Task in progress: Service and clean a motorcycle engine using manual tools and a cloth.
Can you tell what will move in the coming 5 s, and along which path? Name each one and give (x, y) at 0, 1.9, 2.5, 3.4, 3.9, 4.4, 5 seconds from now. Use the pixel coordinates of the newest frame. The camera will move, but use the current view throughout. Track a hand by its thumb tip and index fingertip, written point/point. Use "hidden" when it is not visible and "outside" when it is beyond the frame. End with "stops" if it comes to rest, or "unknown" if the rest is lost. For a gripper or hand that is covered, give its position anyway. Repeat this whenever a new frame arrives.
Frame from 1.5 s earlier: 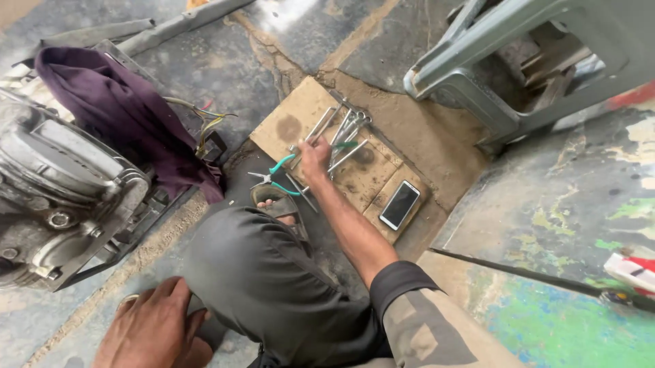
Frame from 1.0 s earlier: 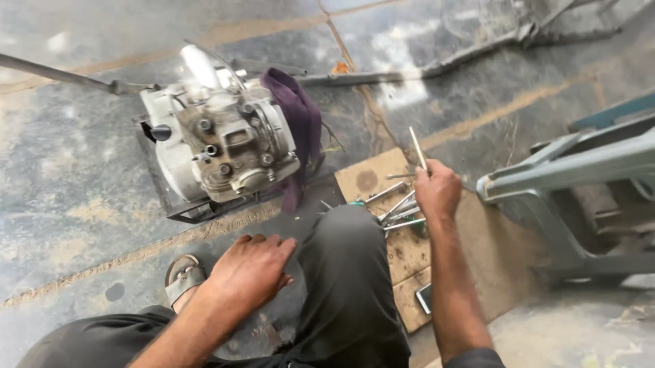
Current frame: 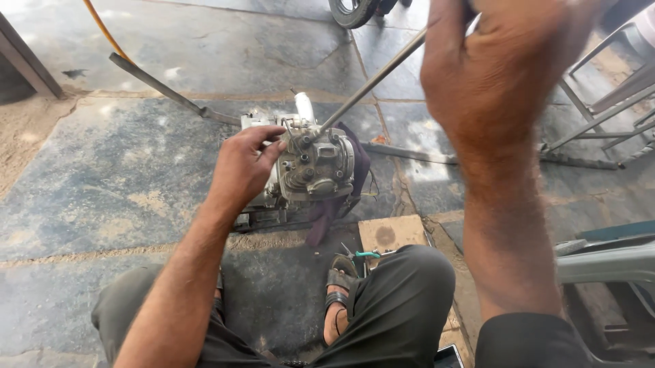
metal T-handle socket wrench: (394, 63) (375, 85) (381, 89) (360, 84) (358, 108) (423, 93) (463, 109)
left hand: (284, 148)/(282, 134) (402, 54)/(377, 59) (466, 212)/(477, 170) (335, 147)/(319, 149) (324, 149)/(322, 138) (333, 150)/(336, 134) (326, 161)/(327, 153)
right hand: outside/(456, 28) (346, 81)/(333, 74) (459, 32)/(400, 4) (339, 108)/(343, 99) (345, 122)/(338, 91) (396, 99)/(391, 94) (416, 125)/(414, 125)

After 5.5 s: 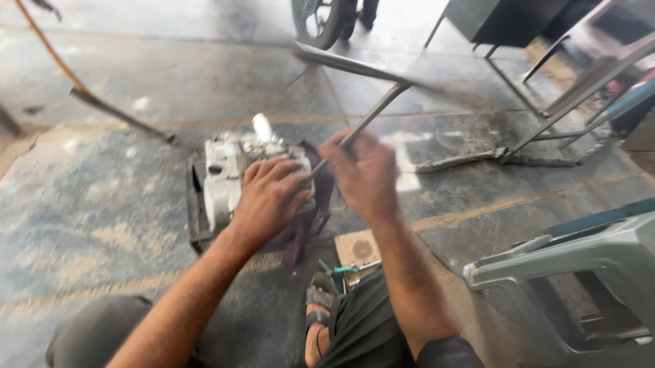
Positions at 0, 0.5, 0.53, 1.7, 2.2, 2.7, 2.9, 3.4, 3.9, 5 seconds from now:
metal T-handle socket wrench: (358, 130) (343, 145) (344, 144) (351, 132) (376, 144) (349, 158) (358, 169) (347, 163) (358, 170) (349, 145)
left hand: (306, 196)/(305, 177) (303, 191)/(299, 179) (303, 190)/(299, 179) (307, 37)/(382, 56) (430, 211)/(422, 101) (331, 185)/(336, 162) (335, 189)/(331, 182) (329, 189)/(326, 179) (316, 201)/(326, 184) (303, 191)/(312, 189)
right hand: (325, 145)/(327, 145) (363, 198)/(386, 189) (379, 211)/(407, 194) (317, 71)/(332, 94) (375, 111)/(353, 113) (482, 80)/(422, 74) (428, 70)/(377, 67) (341, 134)/(328, 114) (454, 85)/(392, 91) (397, 99)/(395, 79)

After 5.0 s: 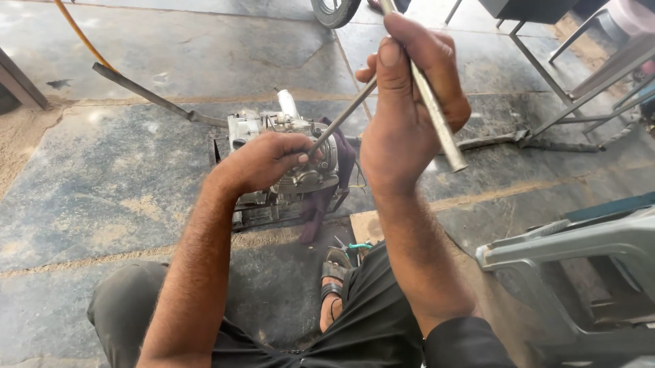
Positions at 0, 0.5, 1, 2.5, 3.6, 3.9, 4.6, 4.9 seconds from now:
metal T-handle socket wrench: (351, 108) (337, 124) (339, 113) (322, 90) (333, 120) (302, 128) (322, 120) (314, 129)
left hand: (306, 158)/(315, 157) (301, 156)/(308, 159) (294, 157)/(302, 158) (312, 56)/(299, 69) (297, 159)/(303, 147) (297, 157)/(296, 140) (295, 161)/(291, 158) (297, 166)/(286, 161)
right hand: (395, 51)/(394, 31) (350, 51)/(350, 29) (354, 43)/(342, 20) (289, 41)/(304, 56) (403, 33)/(349, 105) (346, 99)/(304, 111) (302, 124)/(295, 103) (297, 132)/(289, 112)

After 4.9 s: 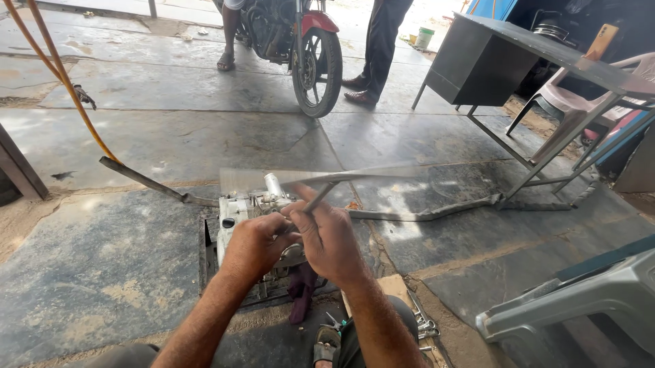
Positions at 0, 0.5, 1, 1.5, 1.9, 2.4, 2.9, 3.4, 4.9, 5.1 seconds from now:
metal T-handle socket wrench: (312, 204) (428, 182) (392, 165) (351, 164) (347, 157) (345, 162) (346, 153) (336, 155) (348, 175) (352, 158)
left hand: (297, 236)/(287, 231) (293, 245)/(292, 208) (293, 246)/(293, 201) (326, 207)/(324, 189) (322, 193)/(316, 194) (310, 173)/(315, 155) (334, 97)/(287, 49) (327, 114)/(292, 86) (332, 202)/(334, 187) (333, 202)/(327, 198)
right hand: (296, 210)/(289, 192) (392, 179)/(389, 168) (372, 167)/(370, 160) (330, 169)/(332, 164) (332, 145)/(359, 117) (292, 128)/(340, 130) (302, 100)/(308, 90) (299, 116)/(328, 123) (412, 106)/(364, 121) (384, 138)/(338, 152)

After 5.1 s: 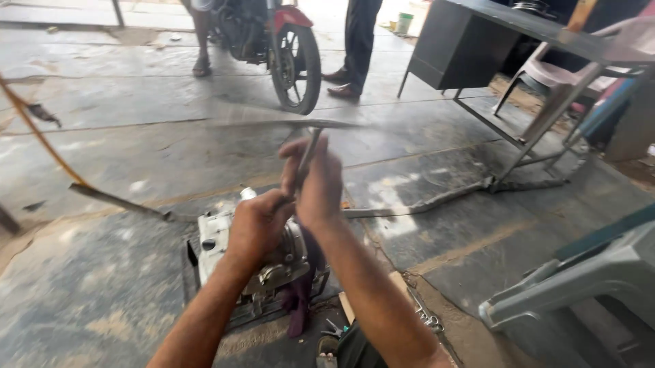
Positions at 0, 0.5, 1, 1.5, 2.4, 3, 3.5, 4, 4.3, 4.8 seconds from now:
metal T-handle socket wrench: (304, 164) (325, 167) (324, 171) (322, 172) (309, 169) (348, 152) (285, 161) (304, 175) (290, 181) (279, 173)
left hand: (295, 208)/(289, 206) (304, 216)/(302, 198) (306, 219)/(296, 208) (290, 217)/(292, 199) (291, 213)/(292, 209) (249, 199)/(248, 174) (238, 237)/(246, 220) (255, 236)/(253, 210) (259, 224)/(260, 214) (260, 220)/(253, 201)
right hand: (327, 140)/(286, 159) (297, 177)/(291, 164) (295, 182)/(295, 159) (289, 189)/(291, 166) (279, 189)/(277, 174) (298, 174)/(295, 162) (254, 188)/(252, 179) (266, 195)/(264, 177) (255, 199)/(262, 160) (250, 198)/(252, 171)

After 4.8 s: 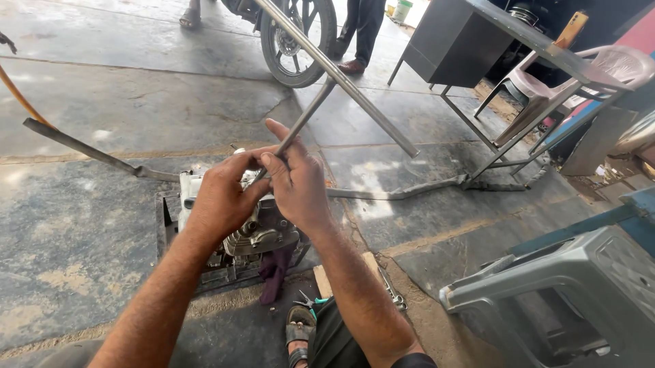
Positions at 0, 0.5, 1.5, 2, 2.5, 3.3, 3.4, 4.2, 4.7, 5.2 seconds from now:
metal T-handle socket wrench: (295, 131) (294, 130) (290, 138) (375, 118) (362, 126) (350, 119) (352, 124) (364, 149) (361, 182) (342, 188)
left hand: (270, 180)/(263, 159) (264, 183)/(259, 179) (243, 201)/(244, 187) (232, 199)/(234, 195) (242, 196)/(235, 192) (235, 200)/(231, 192) (233, 200)/(231, 191) (214, 200)/(219, 188) (222, 214)/(218, 204) (227, 221)/(222, 215)
right hand: (265, 155)/(267, 126) (261, 155)/(265, 123) (259, 158)/(258, 137) (333, 134)/(332, 115) (320, 145)/(317, 127) (337, 133)/(330, 128) (341, 134)/(333, 129) (358, 145)/(349, 143) (356, 169)/(354, 173) (336, 186)/(336, 187)

